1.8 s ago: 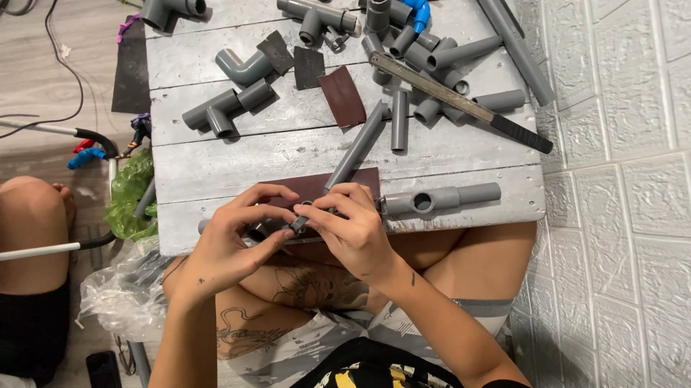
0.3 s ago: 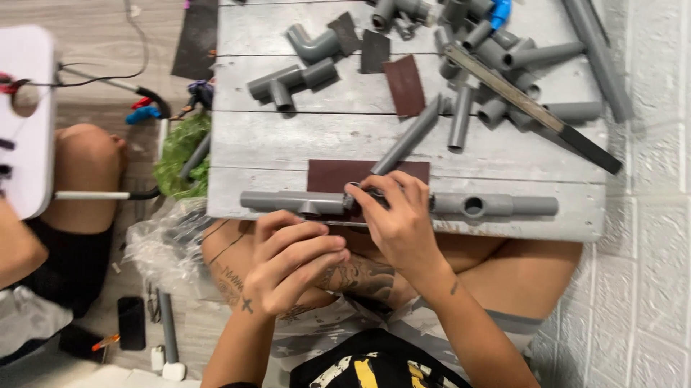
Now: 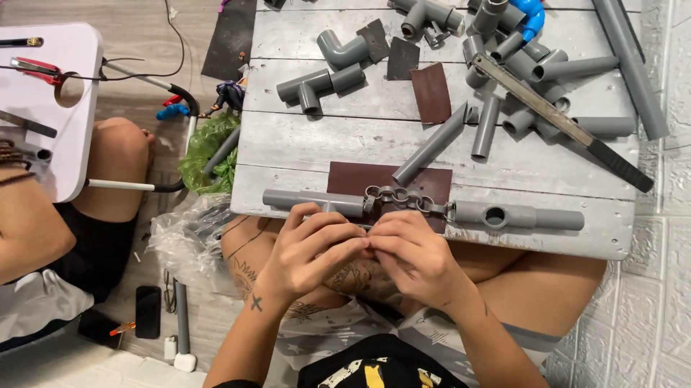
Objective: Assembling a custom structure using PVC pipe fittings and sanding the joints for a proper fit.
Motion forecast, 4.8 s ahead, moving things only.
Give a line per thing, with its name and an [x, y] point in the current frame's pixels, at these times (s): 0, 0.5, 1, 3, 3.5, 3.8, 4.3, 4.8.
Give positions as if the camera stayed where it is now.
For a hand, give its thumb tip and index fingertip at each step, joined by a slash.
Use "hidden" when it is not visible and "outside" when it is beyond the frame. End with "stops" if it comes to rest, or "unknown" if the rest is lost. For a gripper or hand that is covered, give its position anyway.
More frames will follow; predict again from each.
red utility knife: [38, 69] [38, 69] hidden [44, 67] [114, 97] [206, 136] [432, 222] [458, 229]
left hand: [367, 242]/[365, 241] [360, 242]/[355, 240] [359, 242]/[353, 239] [85, 81]/[70, 75] [55, 95]/[48, 92] [221, 204]/[216, 199] [410, 285]/[406, 247] [374, 198]/[382, 175]
right hand: [372, 244]/[363, 243] [368, 254]/[361, 252] [366, 255]/[361, 251] [411, 222]/[407, 212] [415, 235]/[409, 227] [387, 266]/[370, 228] [419, 268]/[424, 230] [466, 246]/[454, 234]

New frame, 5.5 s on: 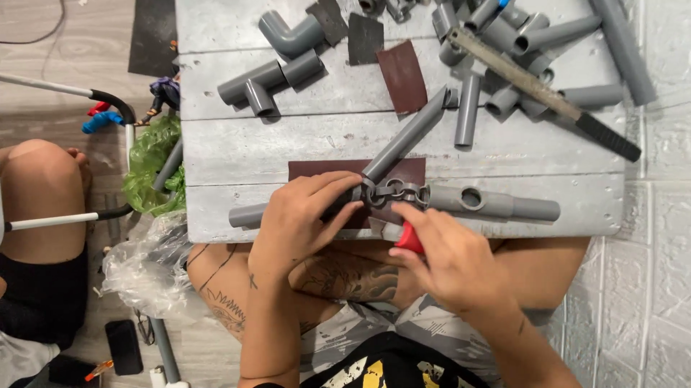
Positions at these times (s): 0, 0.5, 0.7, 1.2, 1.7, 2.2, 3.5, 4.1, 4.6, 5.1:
gray PVC pipe handles linked by a ring chain: [395, 191] [397, 185] [401, 184] [392, 188] [399, 201] [397, 201] [402, 205] [393, 208] stops
red utility knife: [408, 235] [394, 223] [395, 227] [438, 209] [474, 205] [473, 215] [394, 229] [406, 184] [400, 183] [398, 183]
left hand: [356, 201]/[359, 180] [360, 190]/[365, 168] [359, 189]/[369, 181] [360, 207]/[352, 179] [348, 211]/[343, 183] [353, 210]/[346, 175] [341, 222]/[330, 199] [338, 214]/[327, 184] stops
right hand: [392, 249]/[394, 203] [382, 228]/[395, 212] [383, 235]/[393, 215] [417, 209]/[431, 166] [477, 212]/[467, 170] [449, 211]/[465, 173] [381, 234]/[375, 193] [358, 213]/[347, 183] [351, 207]/[341, 182] [352, 207]/[340, 183]

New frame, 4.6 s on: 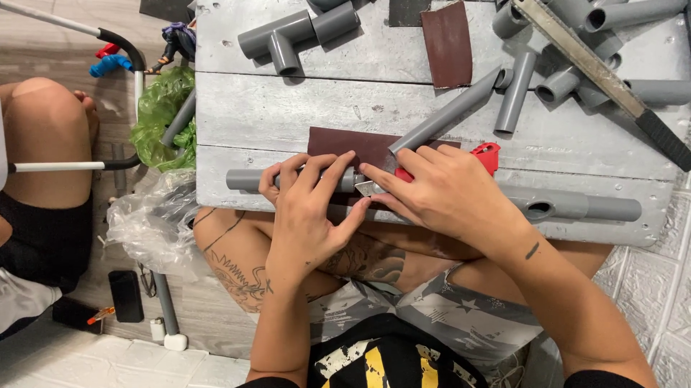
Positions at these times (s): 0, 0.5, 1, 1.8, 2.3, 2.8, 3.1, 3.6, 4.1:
gray PVC pipe handles linked by a ring chain: [416, 191] [413, 191] [413, 191] [412, 192] [415, 194] [412, 192] [409, 188] [431, 198] [430, 187]
red utility knife: [437, 170] [435, 170] [437, 171] [438, 175] [441, 178] [437, 180] [446, 186] [385, 230] [371, 209]
left hand: [367, 199]/[352, 155] [367, 198]/[352, 159] [366, 197]/[352, 165] [365, 196]/[353, 167] [364, 197]/[352, 167] [357, 206]/[352, 163] [352, 202]/[353, 162] [357, 190]/[362, 159] [375, 211]/[363, 153]
right hand: [377, 190]/[368, 160] [377, 190]/[367, 161] [377, 189]/[368, 163] [377, 188]/[370, 161] [377, 191]/[372, 161] [374, 196]/[369, 166] [391, 194]/[392, 151] [373, 227]/[381, 219] [368, 210]/[361, 198]

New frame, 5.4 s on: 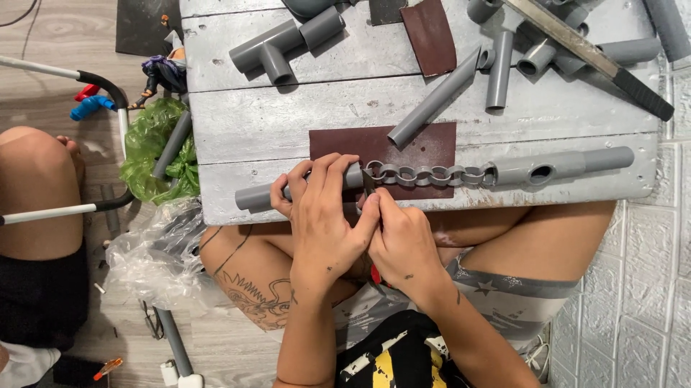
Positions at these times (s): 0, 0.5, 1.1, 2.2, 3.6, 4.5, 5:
gray PVC pipe handles linked by a ring chain: [428, 176] [427, 175] [429, 175] [438, 178] [444, 175] [438, 177] [417, 173]
red utility knife: [371, 216] [372, 217] [373, 219] [384, 243] [385, 238] [398, 254] hidden
left hand: [378, 193]/[357, 157] [377, 194]/[358, 158] [378, 192]/[359, 158] [360, 179]/[366, 162] [364, 181]/[372, 159] [356, 190]/[363, 158] [339, 193]/[360, 167]
right hand: [377, 200]/[373, 222] [375, 201]/[377, 222] [376, 199]/[378, 221] [379, 200]/[377, 229] [384, 191]/[373, 213] [387, 221]/[380, 232] unknown

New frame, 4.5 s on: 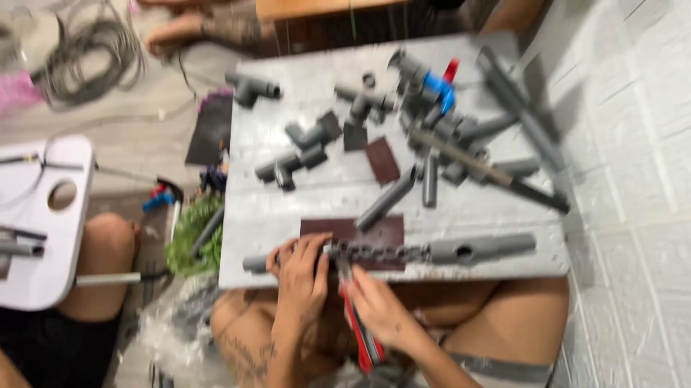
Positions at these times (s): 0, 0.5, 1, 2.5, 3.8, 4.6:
gray PVC pipe handles linked by a ring chain: [384, 253] [381, 257] [386, 264] [396, 244] [394, 251] [399, 254]
red utility knife: [358, 318] hidden hidden [373, 293] [367, 297] [380, 309]
left hand: [325, 259]/[331, 236] [319, 269]/[336, 249] [323, 276]/[337, 256] [344, 250]/[342, 232] [345, 251]/[343, 238] [346, 254]/[346, 240]

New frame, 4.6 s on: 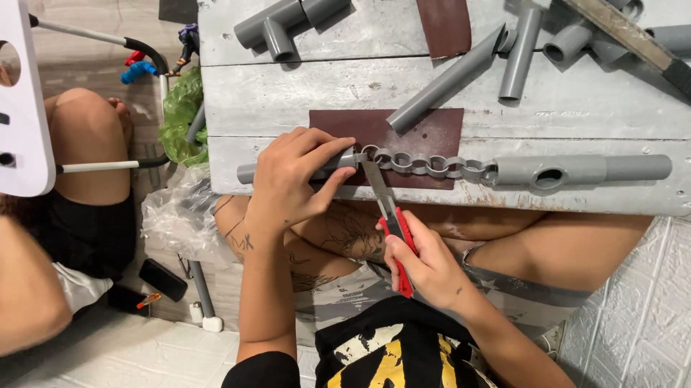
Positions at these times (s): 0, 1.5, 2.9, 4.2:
gray PVC pipe handles linked by a ring chain: [428, 166] [421, 174] [415, 175] [414, 176]
red utility knife: [395, 232] [391, 215] [390, 199] [386, 204]
left hand: [351, 164]/[351, 144] [349, 182]/[357, 155] [363, 192]/[358, 155] [363, 194]/[355, 145]
right hand: [392, 234]/[382, 235] [389, 225]/[389, 185] [380, 209]/[362, 176] [378, 209]/[362, 179]

